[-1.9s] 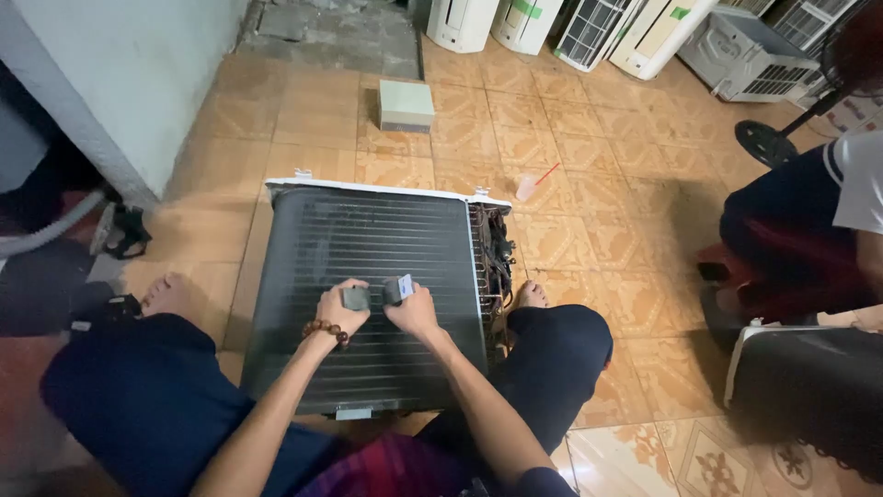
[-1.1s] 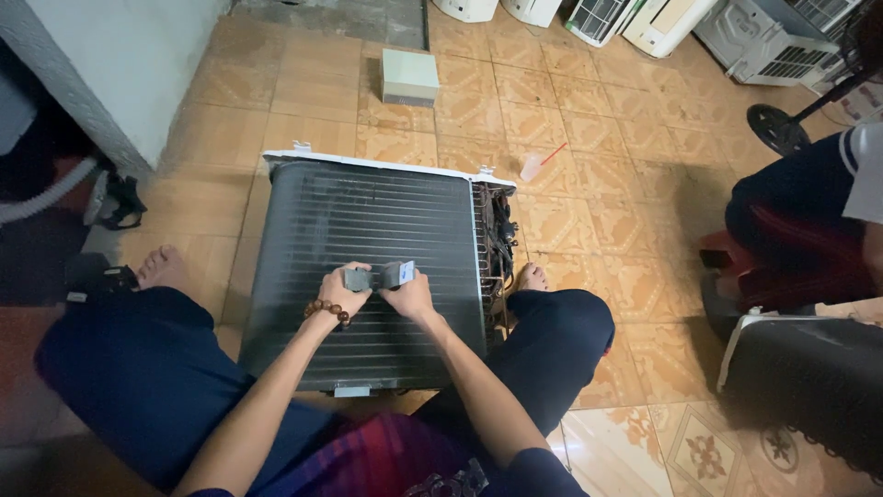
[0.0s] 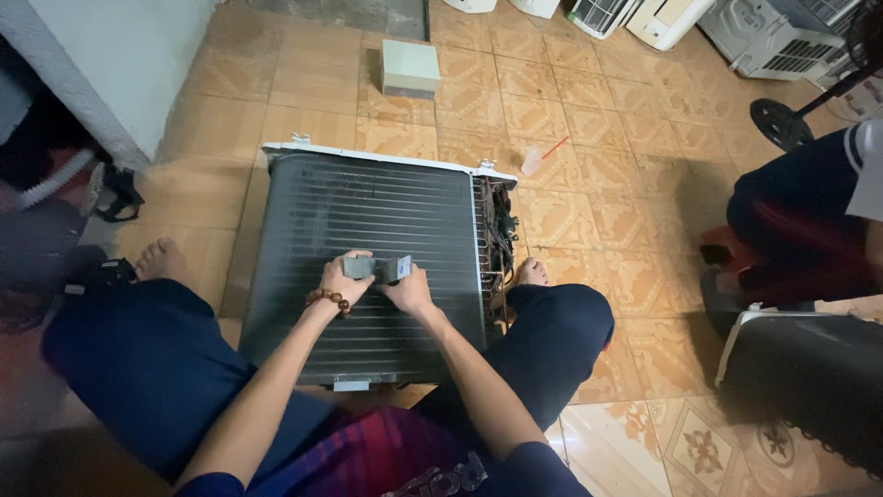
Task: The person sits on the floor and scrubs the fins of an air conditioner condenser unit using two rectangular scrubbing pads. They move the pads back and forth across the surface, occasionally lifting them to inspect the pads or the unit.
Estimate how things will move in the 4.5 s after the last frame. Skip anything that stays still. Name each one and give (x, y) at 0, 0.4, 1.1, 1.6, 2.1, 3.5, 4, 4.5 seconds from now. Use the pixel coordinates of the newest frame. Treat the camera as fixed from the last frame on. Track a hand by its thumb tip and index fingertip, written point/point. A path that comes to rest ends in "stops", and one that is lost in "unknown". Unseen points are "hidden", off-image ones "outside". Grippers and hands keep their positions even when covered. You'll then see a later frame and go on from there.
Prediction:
plain grey rectangular pad: (357, 268) (359, 266) (361, 264) (354, 252) (363, 273) (346, 310) (350, 321) (354, 327)
grey pad with blue mark: (396, 269) (395, 267) (397, 265) (430, 248) (417, 270) (423, 314) (408, 324) (407, 325)
left hand: (373, 277)/(370, 255) (373, 274)/(370, 253) (374, 271)/(373, 251) (369, 264)/(369, 240) (377, 282)/(377, 262) (357, 317)/(360, 298) (359, 326)/(364, 308) (365, 335)/(368, 316)
right hand: (375, 282)/(391, 274) (376, 283)/(392, 272) (381, 275)/(392, 268) (402, 264)/(410, 245) (400, 276)/(403, 273) (398, 319)/(410, 312) (389, 339)/(395, 319) (390, 334)/(392, 310)

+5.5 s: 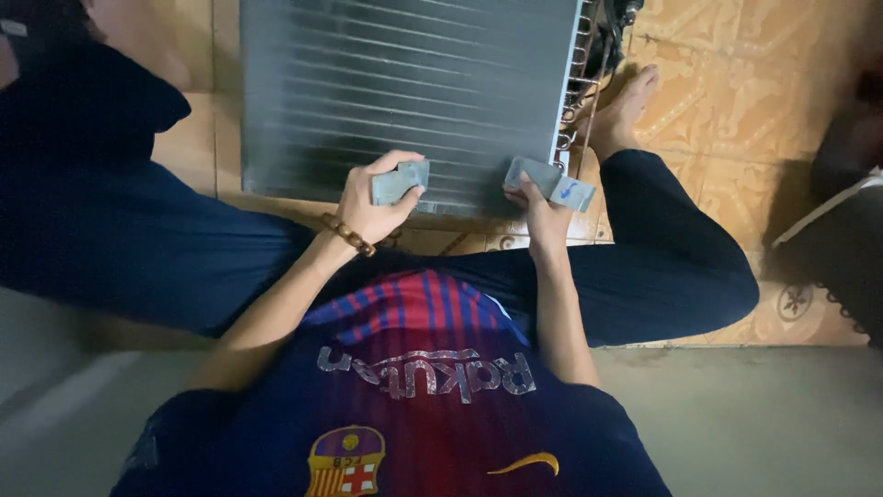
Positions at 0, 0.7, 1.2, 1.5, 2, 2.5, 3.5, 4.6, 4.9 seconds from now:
grey pad with blue mark: (549, 184) (489, 176) (479, 180) stops
right hand: (525, 176)/(533, 172) (456, 189)/(480, 163) (455, 186)/(474, 159) (453, 186)/(472, 161) (455, 187)/(468, 166) (455, 188)/(460, 171) (451, 191)/(465, 167) stops

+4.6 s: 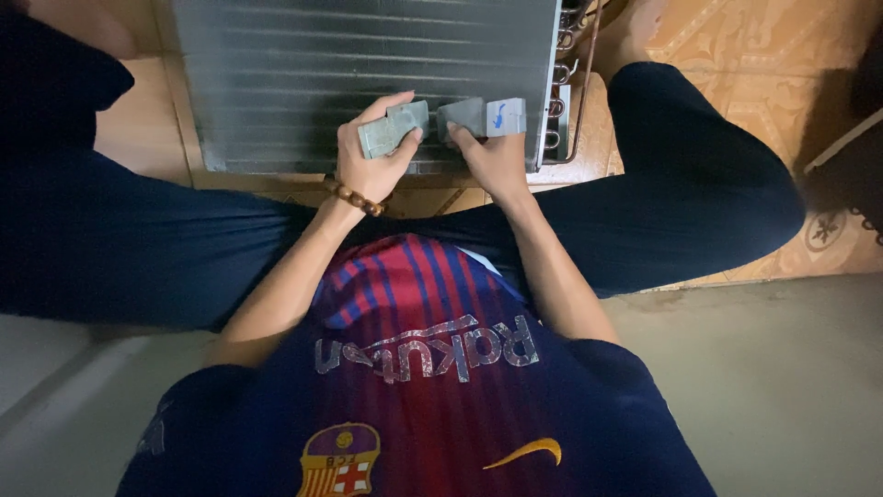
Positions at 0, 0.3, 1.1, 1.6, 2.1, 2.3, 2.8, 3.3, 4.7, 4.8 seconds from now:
plain grey rectangular pad: (392, 128) (391, 130) (390, 128) (392, 130) (398, 132) (398, 136) (400, 139) (402, 140) (414, 151) (413, 151)
grey pad with blue mark: (483, 119) (481, 119) (499, 109) (526, 115) (492, 133) (490, 133) (485, 130) (481, 129) stops
left hand: (417, 134)/(414, 97) (416, 134)/(414, 98) (415, 134)/(411, 97) (416, 135)/(416, 99) (420, 140)/(427, 106) (420, 144)/(426, 113) (420, 144)/(424, 116) (423, 142)/(426, 116) (433, 159)/(431, 120) (432, 159)/(430, 120)
right hand: (452, 132)/(464, 101) (453, 130)/(464, 100) (460, 120)/(488, 87) (491, 116)/(503, 89) (462, 150)/(459, 123) (462, 156)/(456, 130) (463, 151)/(454, 126) (457, 146)/(450, 121) stops

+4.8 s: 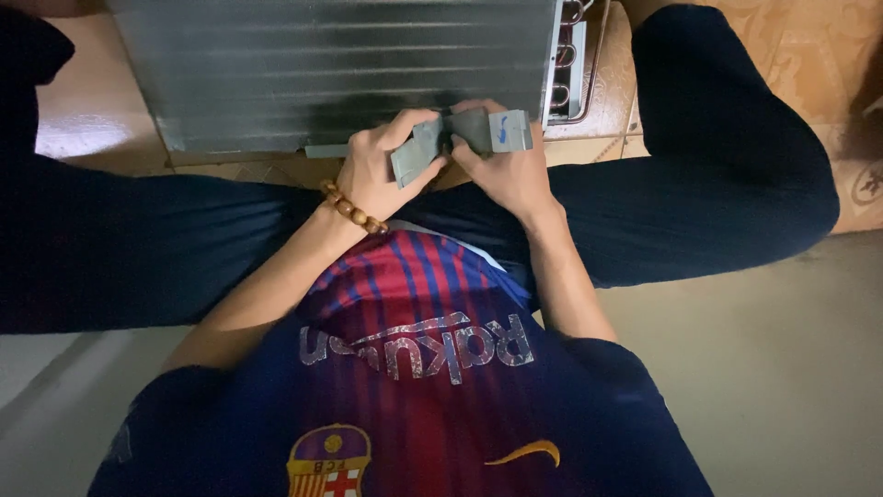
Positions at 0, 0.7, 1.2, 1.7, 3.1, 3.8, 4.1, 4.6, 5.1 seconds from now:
grey pad with blue mark: (488, 131) (486, 137) (486, 136) (480, 139) (481, 148) (497, 142) (495, 143) (492, 143) (488, 145)
right hand: (463, 142)/(456, 110) (456, 141)/(453, 113) (457, 133)/(459, 139) (458, 137)/(456, 126) (460, 134)/(455, 154) (471, 139)/(470, 124) (468, 138)/(471, 114) (467, 138)/(470, 112) (463, 133)/(459, 143)

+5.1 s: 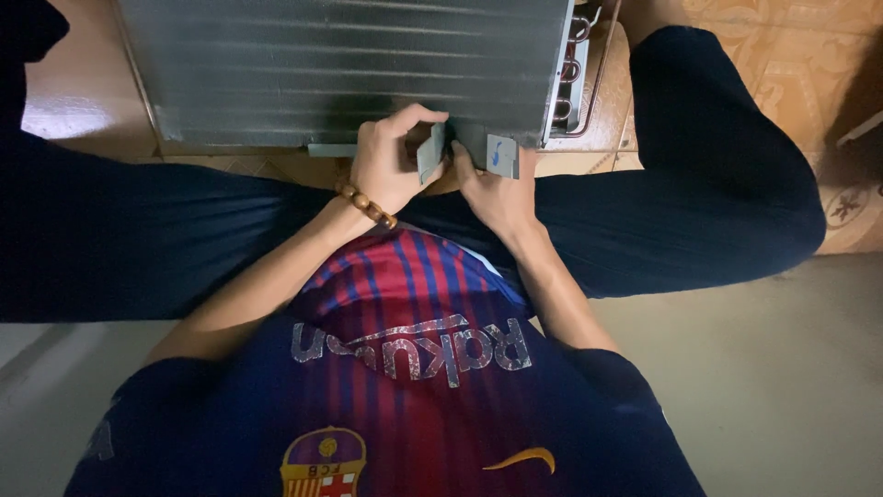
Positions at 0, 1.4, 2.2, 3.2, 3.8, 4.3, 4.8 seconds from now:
left hand: (439, 153)/(449, 115) (444, 159)/(443, 121) (444, 164)/(439, 130) (443, 166)/(443, 130) (438, 158)/(449, 129) (444, 164)/(444, 132) (433, 158)/(445, 125)
right hand: (463, 136)/(459, 146) (464, 146)/(473, 118) (463, 144)/(469, 131) (464, 140)/(464, 169) (462, 150)/(458, 143) (462, 151)/(466, 123) (466, 145)/(472, 130)

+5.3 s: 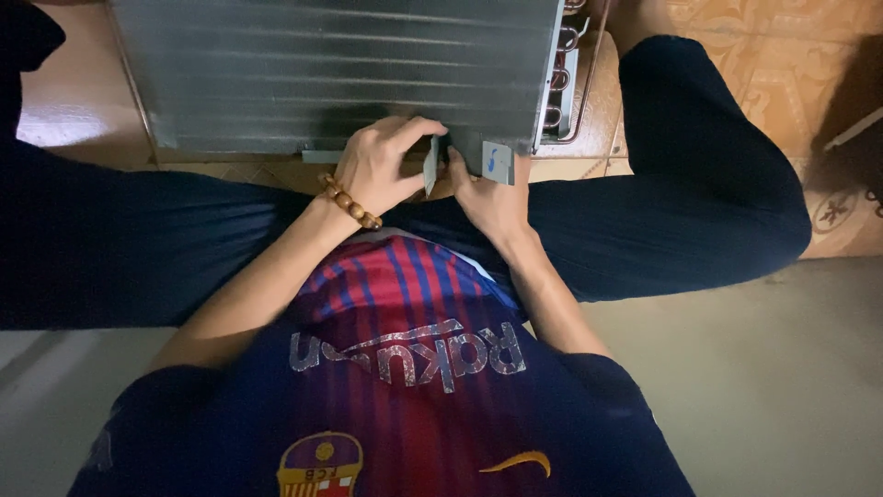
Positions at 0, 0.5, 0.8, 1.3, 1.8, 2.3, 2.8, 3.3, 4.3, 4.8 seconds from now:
left hand: (423, 165)/(444, 130) (424, 162)/(442, 128) (422, 165)/(445, 130) (423, 165)/(444, 133) (436, 160)/(436, 121) (433, 160)/(437, 128) (423, 157)/(439, 126) (422, 159)/(440, 126) (426, 147)/(439, 120) (422, 146)/(440, 121)
right hand: (458, 142)/(454, 141) (458, 141)/(455, 169) (452, 140)/(457, 169) (456, 149)/(454, 155) (461, 144)/(467, 129) (457, 148)/(468, 128) (458, 145)/(460, 139) (456, 144)/(454, 150) (458, 149)/(470, 122) (457, 146)/(458, 135)

